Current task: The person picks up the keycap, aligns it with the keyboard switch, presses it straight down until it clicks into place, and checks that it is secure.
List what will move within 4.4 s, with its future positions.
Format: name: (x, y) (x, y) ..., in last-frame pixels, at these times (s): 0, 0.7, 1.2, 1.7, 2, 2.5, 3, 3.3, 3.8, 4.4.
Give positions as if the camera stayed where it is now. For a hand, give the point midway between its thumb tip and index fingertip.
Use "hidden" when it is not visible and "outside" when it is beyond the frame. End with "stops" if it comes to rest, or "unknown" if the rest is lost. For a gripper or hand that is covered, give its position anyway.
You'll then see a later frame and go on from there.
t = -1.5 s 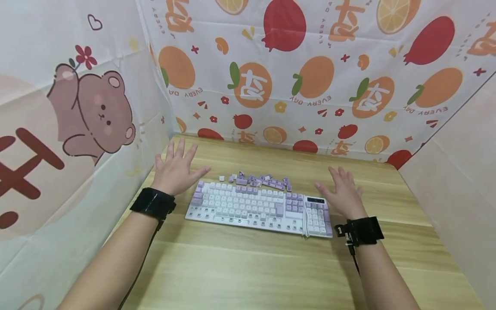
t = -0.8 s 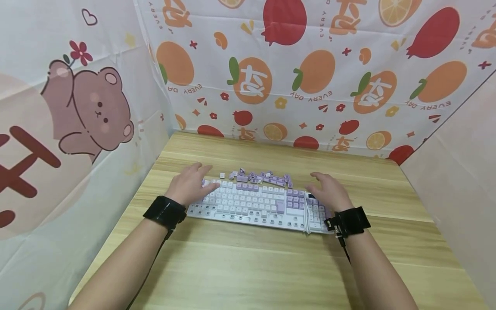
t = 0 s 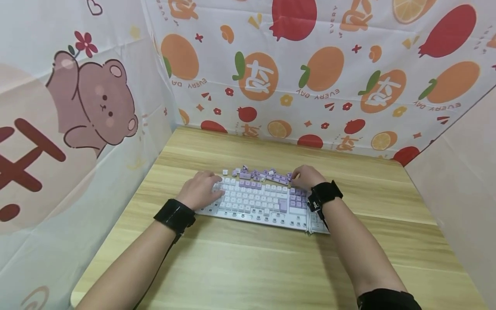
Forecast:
small purple keycap: hidden (291, 177) (291, 178) (299, 179) (296, 184) (271, 190) (264, 192) (264, 194) (260, 201) (257, 212)
left hand: (209, 187) (218, 187) (221, 189) (242, 191) (253, 191) (259, 193) (254, 199) (253, 201) (246, 199) (242, 212)
right hand: (278, 183) (282, 187) (278, 179) (284, 179) (281, 184) (259, 194) (252, 197) (251, 200) (249, 206) (244, 216)

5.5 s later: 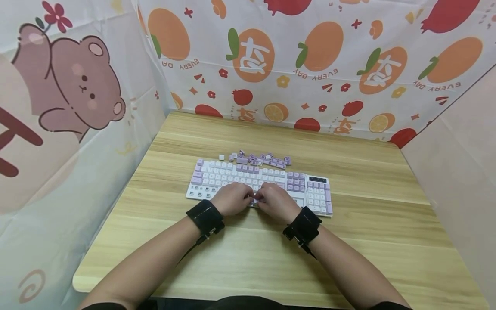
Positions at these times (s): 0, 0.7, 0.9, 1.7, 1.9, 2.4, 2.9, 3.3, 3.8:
left hand: (241, 201) (240, 199) (241, 198) (241, 197) (236, 184) (231, 179) stops

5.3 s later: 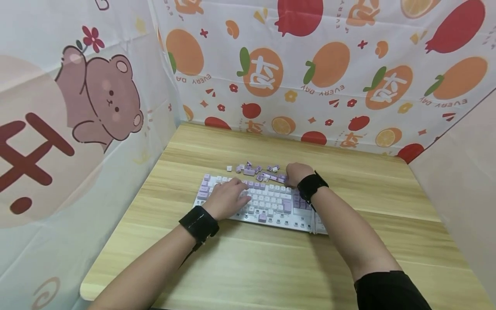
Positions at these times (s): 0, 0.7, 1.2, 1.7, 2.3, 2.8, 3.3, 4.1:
long purple spacebar keycap: (273, 178) (283, 169) (275, 168) (266, 166) (250, 175) (254, 186) (248, 210) (244, 211)
left hand: (237, 193) (241, 186) (245, 169) (238, 164) (236, 163) (241, 186) (233, 210) (229, 210)
right hand: (277, 184) (281, 173) (279, 170) (270, 169) (242, 188) (233, 204) (240, 214) (238, 213)

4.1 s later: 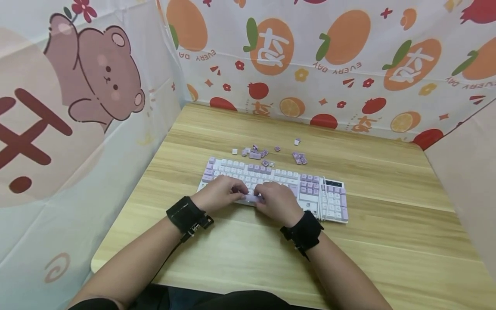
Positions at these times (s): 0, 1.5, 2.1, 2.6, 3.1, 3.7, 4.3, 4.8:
left hand: (233, 197) (223, 195) stops

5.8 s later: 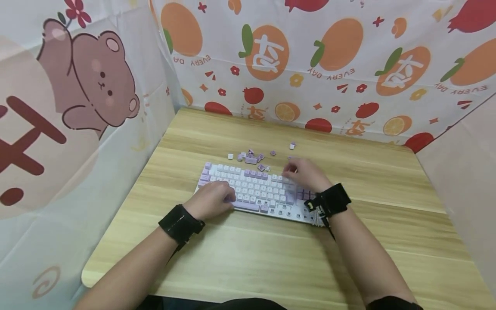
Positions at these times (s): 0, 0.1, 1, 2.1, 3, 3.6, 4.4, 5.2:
medium purple shift keycap: (292, 162) (292, 162) (289, 165) (290, 178) (280, 189) (281, 195) (285, 202) (286, 204)
left hand: (221, 206) (221, 206) (221, 210) (231, 198) (262, 190) (264, 196) (266, 202) (269, 202)
right hand: (270, 176) (277, 168) (277, 170) (275, 178) (270, 189) (271, 198) (275, 205) (274, 208)

